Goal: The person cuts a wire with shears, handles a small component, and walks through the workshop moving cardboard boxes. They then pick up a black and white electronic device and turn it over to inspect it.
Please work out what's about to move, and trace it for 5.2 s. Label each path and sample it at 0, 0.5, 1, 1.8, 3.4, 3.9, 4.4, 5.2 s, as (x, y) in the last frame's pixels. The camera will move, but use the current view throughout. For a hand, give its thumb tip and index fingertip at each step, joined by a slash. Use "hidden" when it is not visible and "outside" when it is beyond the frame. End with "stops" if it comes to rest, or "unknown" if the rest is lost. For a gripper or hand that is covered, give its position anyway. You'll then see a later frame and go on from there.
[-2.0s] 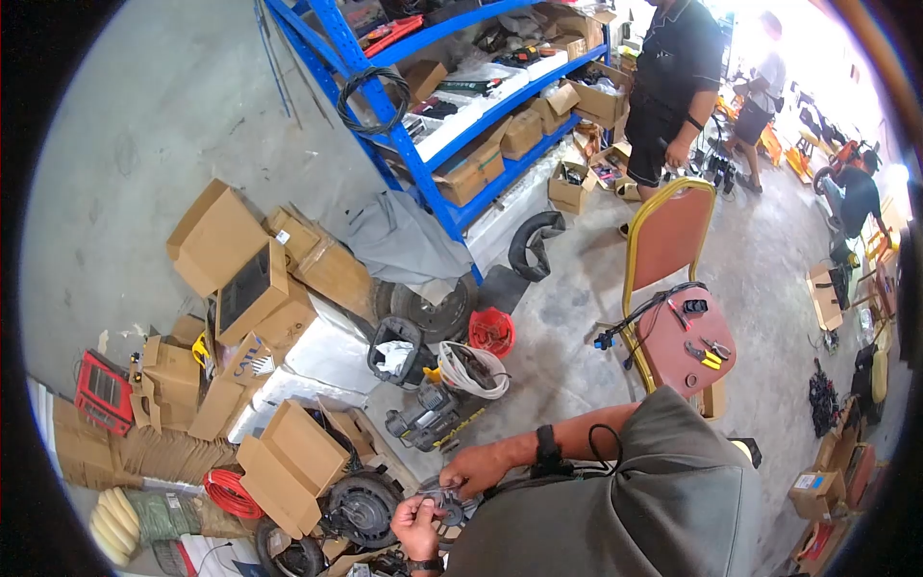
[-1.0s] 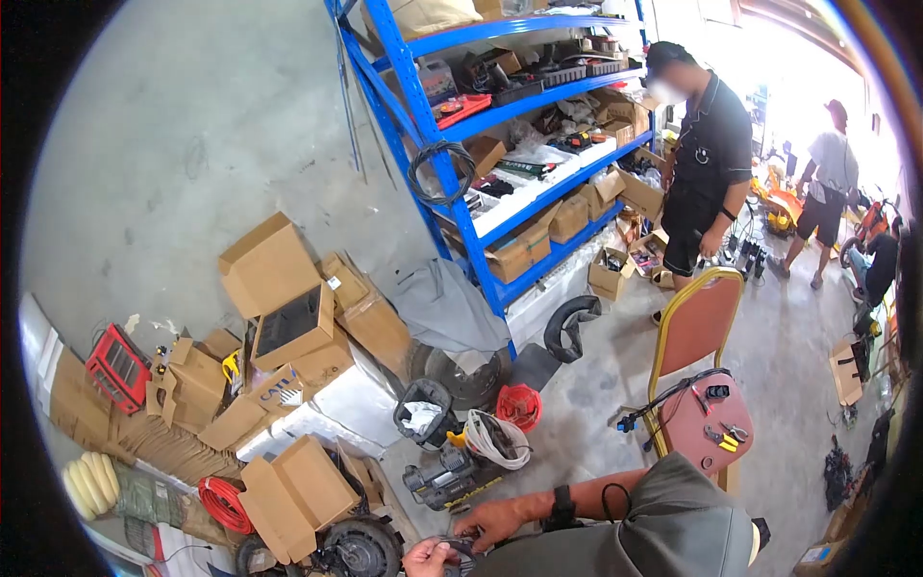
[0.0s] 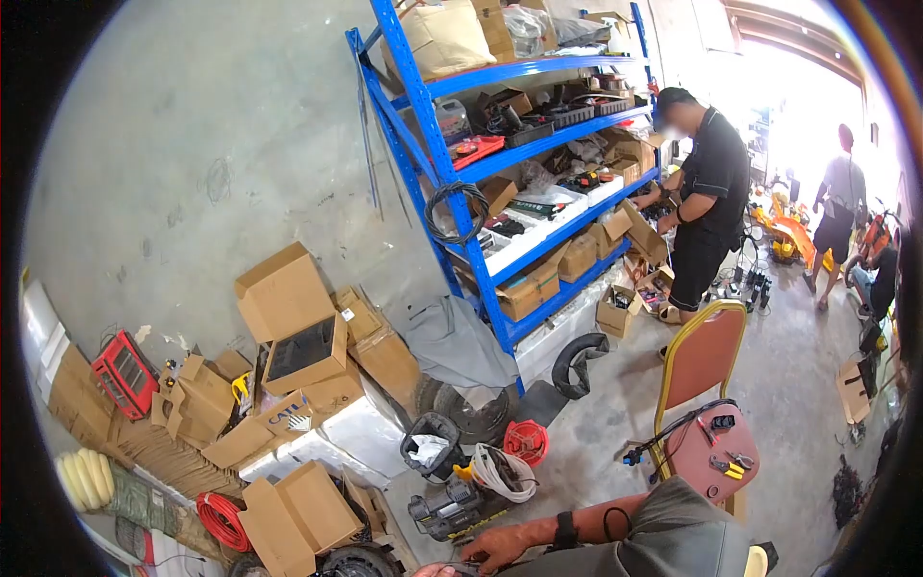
small component with thin wire: hidden hidden hidden hidden hidden (468, 478) (624, 111) (623, 91)
left hand: (451, 569)/(452, 565) (452, 567)/(451, 565) (448, 563)/(448, 560) (444, 565)/(448, 562) (453, 561)/(453, 558) (414, 574)/outside outside outside
right hand: (482, 576)/(479, 566) (475, 574)/(467, 561) (477, 573)/(468, 558) (480, 570)/(462, 558) (480, 566)/(467, 554) (474, 515)/(470, 495) (625, 118)/(614, 117) (623, 93)/(616, 96)

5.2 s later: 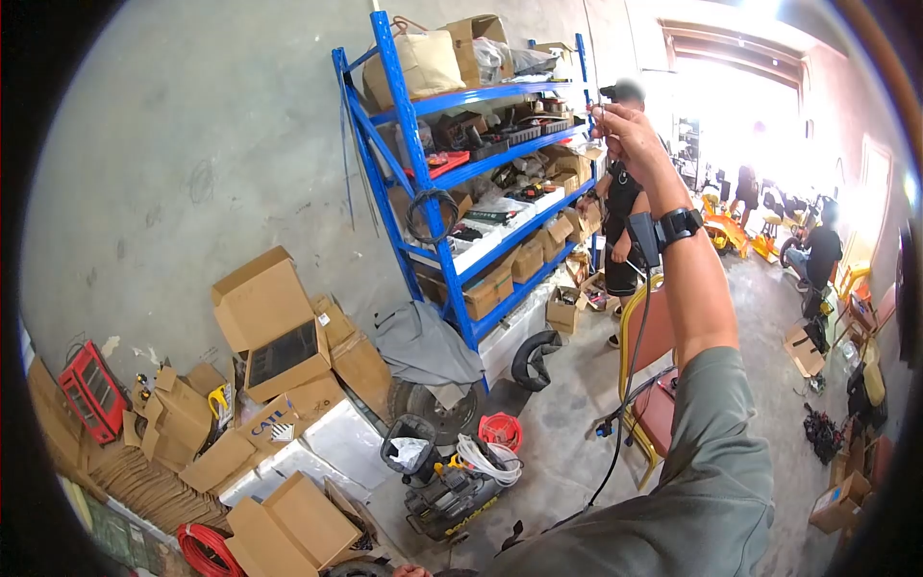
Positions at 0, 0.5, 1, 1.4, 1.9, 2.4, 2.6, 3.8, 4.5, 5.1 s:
small component with thin wire: (596, 111) (575, 146) (536, 413) (560, 443) (581, 448) (586, 467) (583, 472) (578, 476) stops
left hand: (415, 568)/outside (416, 565)/outside (429, 563)/(440, 570) (433, 564)/(442, 572) (434, 560)/(447, 567) stops
right hand: (597, 113)/(590, 114) (572, 158)/(570, 152) (534, 425)/(533, 419) (555, 452)/(556, 449) (578, 455)/(581, 456) (584, 472)/(588, 475) (581, 480)/(584, 479) (576, 484)/(585, 490) stops

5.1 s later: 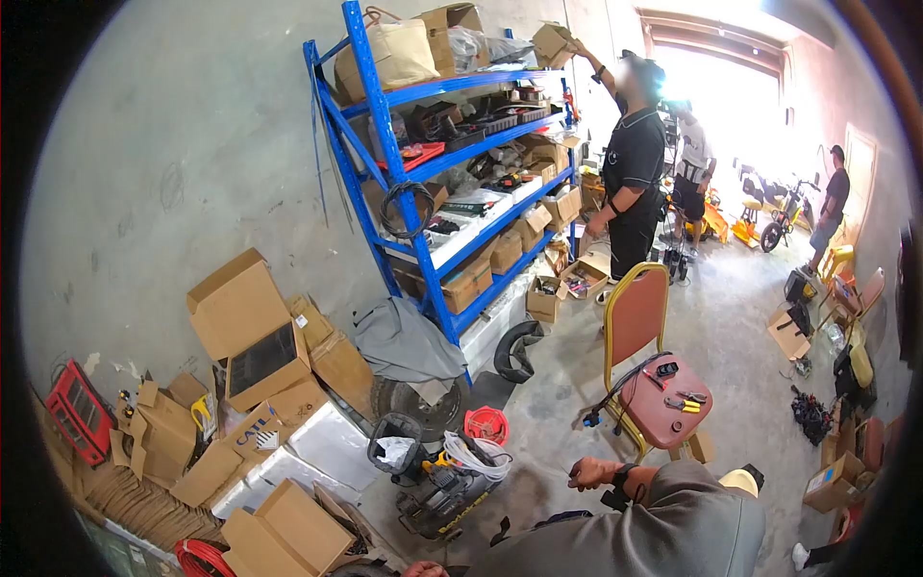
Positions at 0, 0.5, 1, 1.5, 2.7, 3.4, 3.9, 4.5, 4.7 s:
small component with thin wire: (571, 475) (570, 475) (565, 477) (566, 493) (602, 453) (605, 444) (599, 450) stops
left hand: (435, 567)/(445, 572) (446, 576)/(445, 571) (442, 572)/(445, 576) outside (525, 508)/(523, 518) (554, 497)/(549, 498) (549, 503)/(542, 505) stops
right hand: (568, 483)/(576, 487) (569, 482)/(576, 486) (565, 485)/(568, 482) (564, 499)/(566, 495) (602, 459)/(609, 463) (607, 449)/(607, 450) stops

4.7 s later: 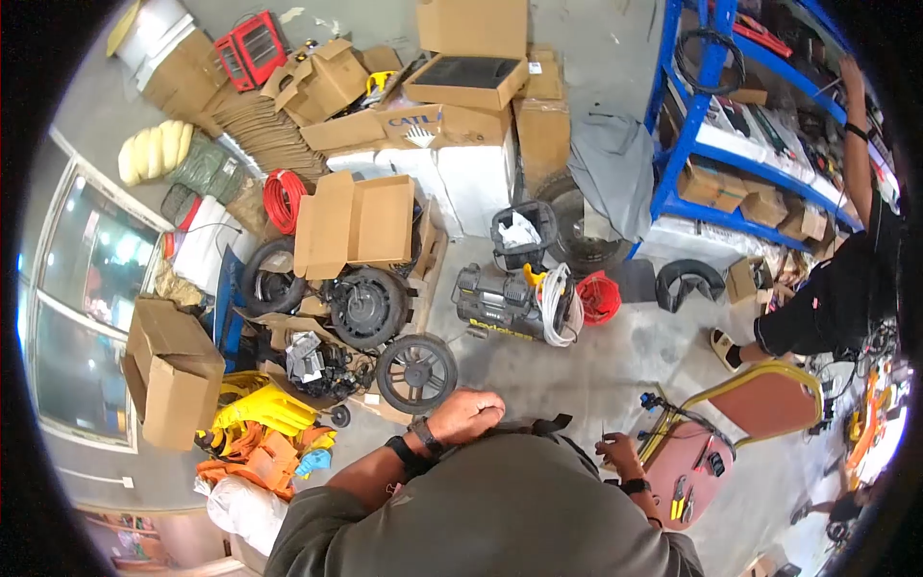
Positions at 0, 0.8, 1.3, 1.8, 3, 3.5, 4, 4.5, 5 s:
cardboard box of bagged cable connectors: (335, 78) (335, 78) (335, 78) (335, 78) (335, 78) (330, 77) (335, 74) (341, 74) (354, 72)
small metal shears: hidden hidden hidden hidden (267, 317) (263, 268) (263, 230) (264, 224) (265, 218)
small component with thin wire: (603, 439) hidden hidden hidden hidden hidden (307, 80) (315, 75) (326, 78)
left hand: (500, 413)/(500, 411) (499, 418)/(499, 415) (500, 418)/(500, 414) (496, 419)/(495, 413) (263, 322)/(264, 317) (271, 224)/(273, 223) (256, 232)/(261, 232) (261, 243)/(267, 244) (257, 219)/(263, 221)
right hand: (598, 445)/(602, 439) (598, 447)/(602, 441) (597, 449)/(602, 442) (596, 444)/(599, 442) (297, 196)/(293, 180) (297, 70)/(300, 51) (308, 80)/(304, 72) (313, 78)/(313, 69) (324, 78)/(327, 72)

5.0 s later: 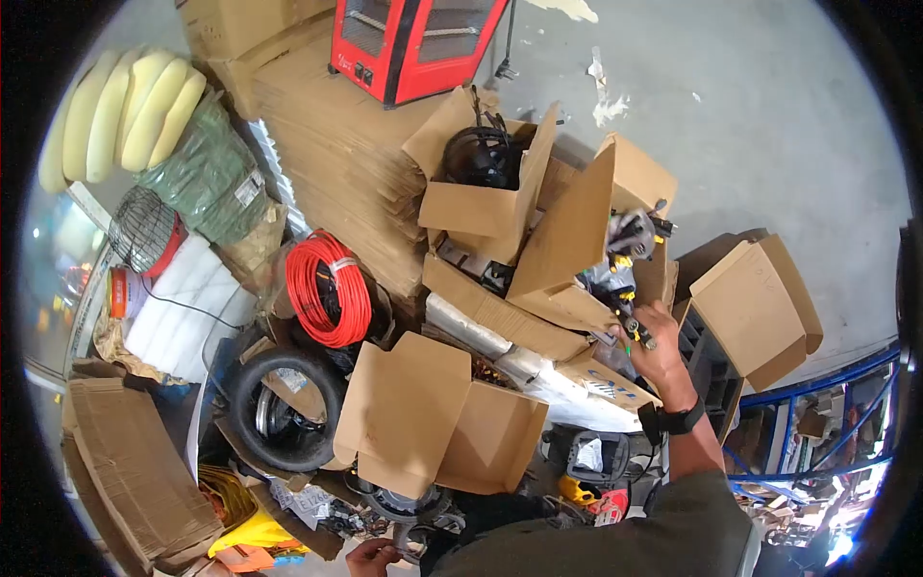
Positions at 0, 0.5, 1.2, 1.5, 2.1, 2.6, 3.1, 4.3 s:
cardboard box of bagged cable connectors: (598, 248) (588, 245) (558, 245) (567, 245) (607, 258) (608, 254) (608, 255) (637, 260)
cardboard box of black cables: (480, 170) (480, 170) (480, 170) (480, 170) (481, 173) (485, 167) (492, 168) (499, 206)
small metal shears: (405, 550) (402, 509) hidden hidden (488, 237) hidden hidden (516, 266)
small component with thin wire: (629, 348) hidden hidden hidden (654, 358) (651, 350) (649, 347) (656, 355)
left hand: (388, 549)/(391, 540) (395, 523)/(398, 519) (388, 526)/(388, 519) (390, 510)/(388, 502) (498, 216)/(492, 210) (525, 235)/(517, 237) (522, 217)/(513, 214) (519, 287)/(517, 282)
right hand: (617, 331)/(632, 326) (620, 335)/(628, 320) (600, 344)/(604, 340) (614, 341)/(620, 337) (639, 331)/(649, 323) (632, 318)/(640, 317) (629, 314)/(639, 316) (636, 324)/(642, 316)

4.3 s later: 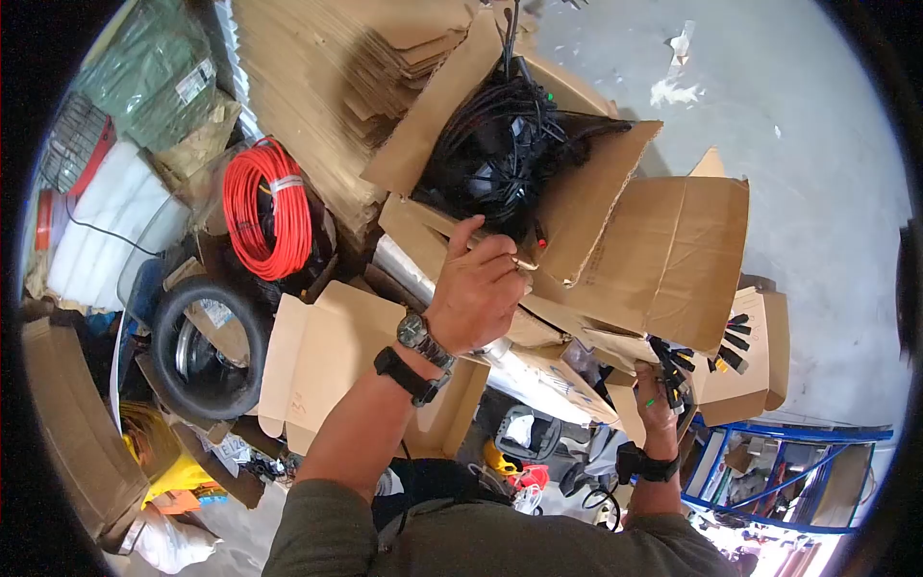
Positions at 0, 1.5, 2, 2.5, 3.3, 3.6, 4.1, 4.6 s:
cardboard box of bagged cable connectors: (656, 281) (571, 215) (576, 209) (568, 203) (572, 190) stops
cardboard box of black cables: (505, 159) (475, 148) stops
small metal shears: (522, 261) (324, 484) (325, 528) (327, 565) outside outside stops
left hand: (519, 290)/(520, 286) (324, 467)/(319, 466) (335, 504)/(333, 502) (320, 561)/(318, 558) outside outside outside outside
right hand: (638, 362)/(645, 352) (607, 214)/(627, 212) (618, 204)/(632, 187) (616, 195)/(626, 179) (522, 496)/(526, 483) outside outside outside

